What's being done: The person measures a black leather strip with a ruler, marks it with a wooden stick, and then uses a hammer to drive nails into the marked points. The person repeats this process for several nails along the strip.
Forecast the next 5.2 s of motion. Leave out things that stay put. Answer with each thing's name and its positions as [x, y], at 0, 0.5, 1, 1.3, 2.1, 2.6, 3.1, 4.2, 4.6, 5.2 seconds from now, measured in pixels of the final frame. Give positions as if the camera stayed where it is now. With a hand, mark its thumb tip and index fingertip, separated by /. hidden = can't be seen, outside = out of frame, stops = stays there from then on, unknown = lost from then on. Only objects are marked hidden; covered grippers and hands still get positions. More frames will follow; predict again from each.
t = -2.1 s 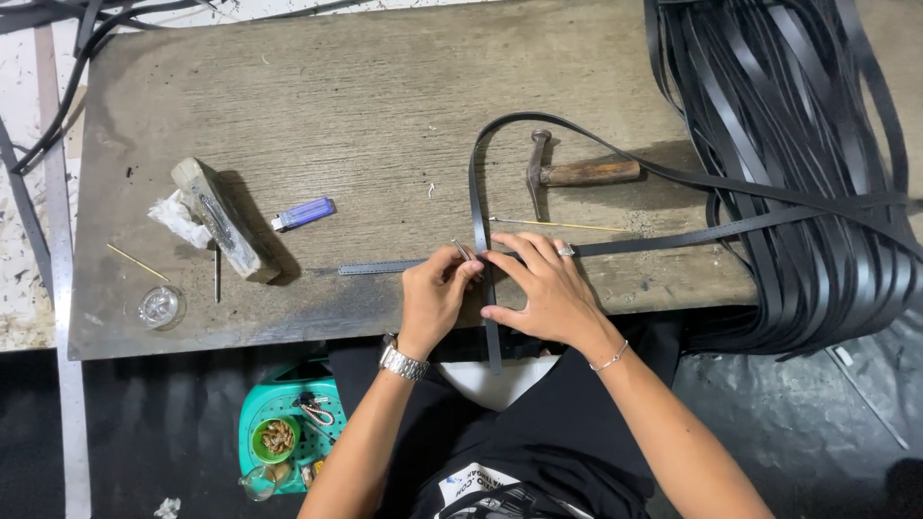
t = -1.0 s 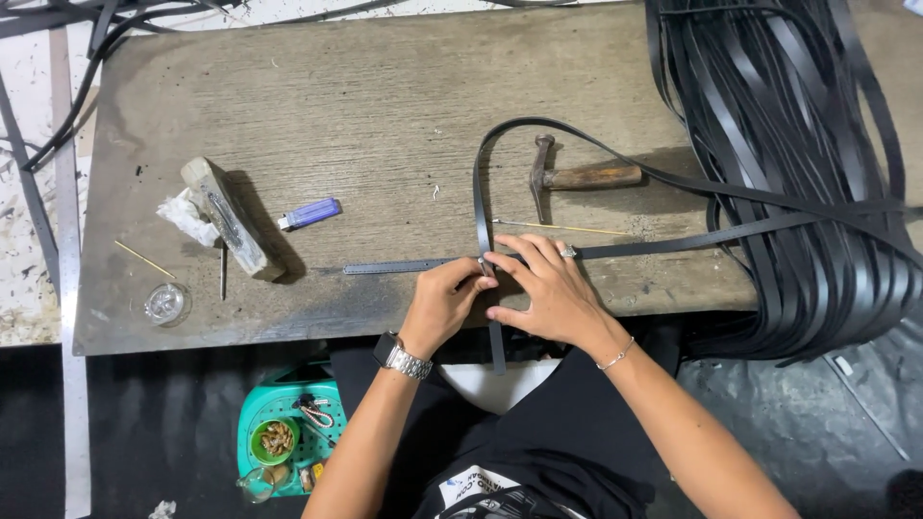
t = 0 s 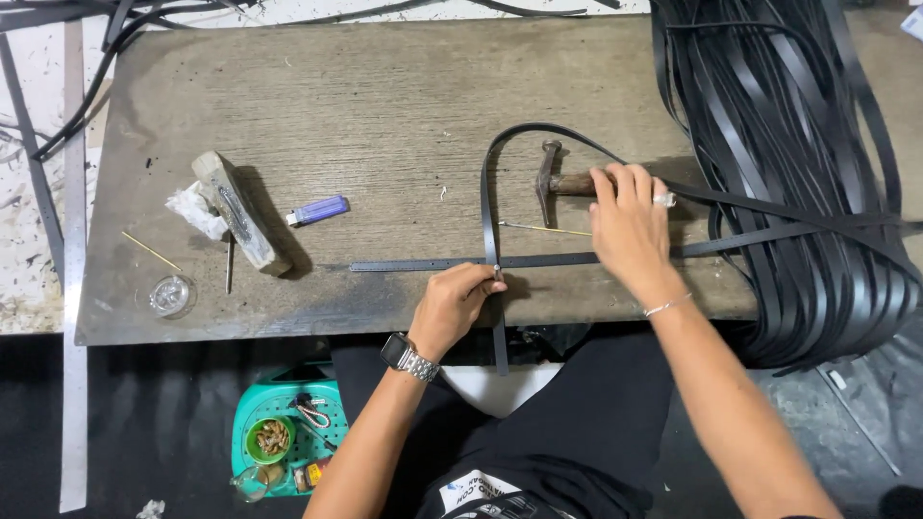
wooden-handled claw hammer: [586, 185] [566, 231] [554, 276] [588, 279] [614, 210] [614, 210] [614, 210] [614, 210] [612, 205] [566, 269]
small metal nail: [498, 271] [500, 270] [501, 276] [502, 273] [502, 268] [469, 246] [475, 246] [488, 255] [496, 262] [504, 266]
left hand: [504, 281]/[501, 278] [504, 281]/[502, 276] [503, 281]/[500, 283] [503, 282]/[502, 282] [507, 279]/[503, 270] [489, 258]/[487, 258] [492, 259]/[492, 257] [496, 266]/[497, 264] [504, 270]/[499, 267] [504, 273]/[505, 270]
right hand: [594, 207]/[595, 176] [561, 257]/[572, 237] [564, 306]/[570, 284] [592, 314]/[599, 288] [543, 270]/[539, 229] [490, 311]/[491, 259] [491, 317]/[495, 257] [491, 314]/[503, 251] [609, 223]/[630, 212] [574, 299]/[580, 285]

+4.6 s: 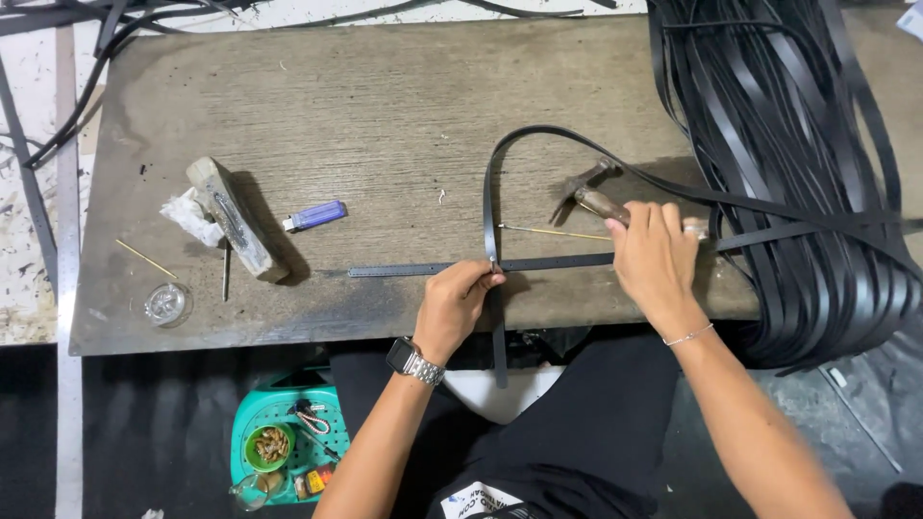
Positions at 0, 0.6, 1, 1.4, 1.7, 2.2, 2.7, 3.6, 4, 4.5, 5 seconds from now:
wooden-handled claw hammer: [610, 208] [565, 275] [561, 264] [601, 197] [612, 204] [612, 204] [612, 204] [552, 277] [556, 272] [596, 198] [608, 206]
small metal nail: [495, 267] [502, 271] [502, 271] [497, 268] [477, 258] [474, 252] [483, 258] [497, 272] [499, 272] [495, 269] [470, 250]
left hand: [502, 275]/[497, 273] [503, 278]/[503, 275] [503, 279]/[503, 275] [506, 277]/[502, 270] [484, 262]/[484, 264] [489, 264]/[487, 265] [500, 268]/[496, 265] [500, 277]/[499, 275] [498, 278]/[498, 273] [501, 275]/[499, 269] [487, 263]/[485, 267]
right hand: [607, 226]/[628, 215] [573, 304]/[580, 290] [575, 288]/[579, 285] [578, 237]/[592, 193] [494, 303]/[496, 255] [491, 317]/[496, 267] [492, 317]/[504, 273] [563, 297]/[566, 290] [567, 299]/[572, 298] [560, 249]/[563, 208] [487, 319]/[492, 267]

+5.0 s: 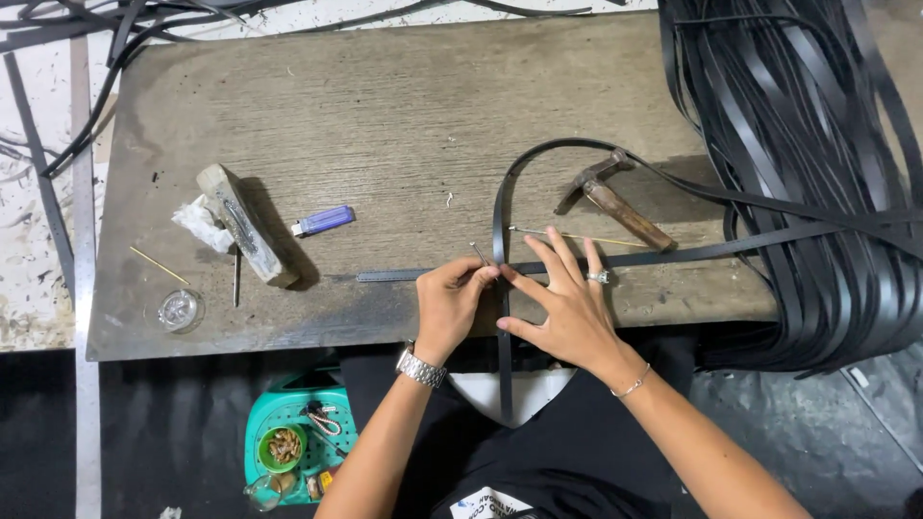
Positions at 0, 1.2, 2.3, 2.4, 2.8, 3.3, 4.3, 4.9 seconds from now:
wooden-handled claw hammer: [617, 208] [617, 208] [621, 201] [614, 213] [568, 275] [595, 234] [615, 213] [615, 213]
small metal nail: [477, 254] [484, 258] [505, 271] [504, 273] [505, 275] [503, 274] [474, 250] [477, 252]
left hand: [495, 267]/[493, 271] [499, 270]/[494, 273] [511, 279]/[506, 277] [509, 280]/[504, 278] [510, 281]/[504, 278] [508, 282]/[504, 278] [494, 268]/[490, 271] [495, 268]/[491, 269]
right hand: [495, 323]/[500, 271] [494, 326]/[499, 272] [623, 217]/[639, 213] [605, 234]/[621, 226] [582, 307]/[593, 300] [592, 259]/[608, 244] [496, 324]/[501, 270] [498, 325]/[501, 272]

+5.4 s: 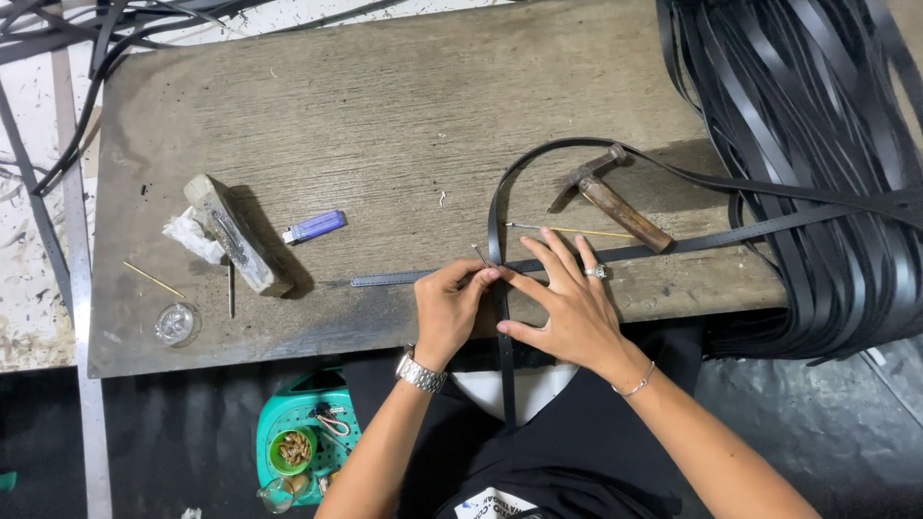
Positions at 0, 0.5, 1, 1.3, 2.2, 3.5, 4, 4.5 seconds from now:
wooden-handled claw hammer: [614, 206] [614, 206] [610, 199] [552, 278] [599, 195] [616, 207] [616, 207] [605, 215]
small metal nail: [480, 254] [495, 270] [500, 271] [503, 275] [499, 271] [483, 258] [497, 274] [501, 275]
right hand: [497, 327]/[498, 272] [505, 315]/[504, 265] [612, 211]/[619, 208] [555, 301]/[562, 282] [580, 231]/[584, 192] [502, 326]/[504, 278] [534, 278]/[530, 247] [594, 237]/[611, 220]

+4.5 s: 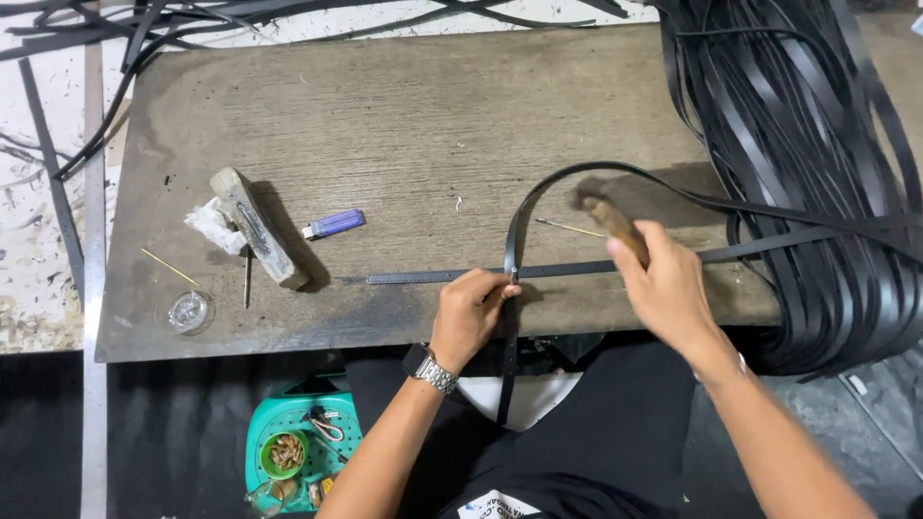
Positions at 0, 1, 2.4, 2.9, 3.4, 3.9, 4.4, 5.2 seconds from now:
wooden-handled claw hammer: [616, 225] [632, 210] [635, 216] [635, 216] [632, 209] [579, 292] [609, 248] [627, 221]
small metal nail: [513, 278] [515, 278] [499, 264] [507, 275] [514, 281] [516, 286] [516, 283] [480, 260]
left hand: [518, 287]/[513, 285] [518, 288]/[515, 285] [515, 279]/[512, 280] [514, 286]/[512, 286] [518, 289]/[513, 290] [519, 293]/[516, 296] [521, 291]/[514, 293] [502, 276]/[497, 280]
right hand: [604, 246]/[619, 232] [634, 231]/[646, 210] [504, 340]/[518, 282] [503, 338]/[515, 280] [635, 231]/[649, 227] [590, 317]/[602, 316] [605, 272]/[622, 259] [507, 323]/[513, 278]

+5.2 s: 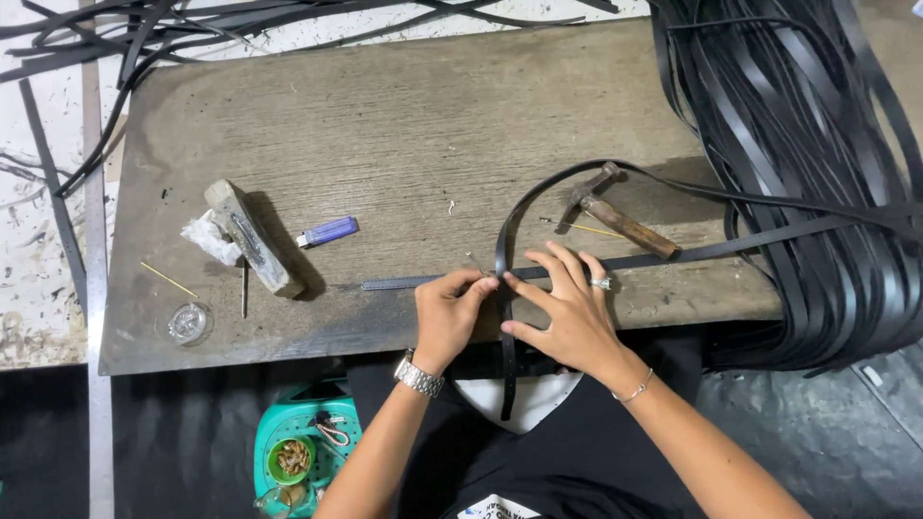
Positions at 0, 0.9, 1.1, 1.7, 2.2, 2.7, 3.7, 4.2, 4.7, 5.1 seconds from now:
small metal nail: [475, 264] [492, 269] [494, 269] [494, 270] [501, 282] [510, 288] [510, 287] [502, 286] [476, 262] [485, 267]
left hand: [496, 279]/[491, 283] [507, 284]/[504, 285] [507, 285]/[504, 285] [508, 284]/[503, 285] [513, 292]/[508, 293] [514, 297]/[509, 299] [510, 296]/[508, 297] [511, 292]/[504, 293] [497, 278]/[493, 283] [502, 282]/[497, 286]
right hand: [503, 326]/[508, 280] [503, 335]/[514, 289] [502, 334]/[515, 290] [502, 334]/[518, 291] [567, 264]/[564, 239] [605, 251]/[622, 245] [619, 247]/[641, 228] [508, 317]/[507, 274] [506, 328]/[506, 284] [506, 328]/[508, 285]

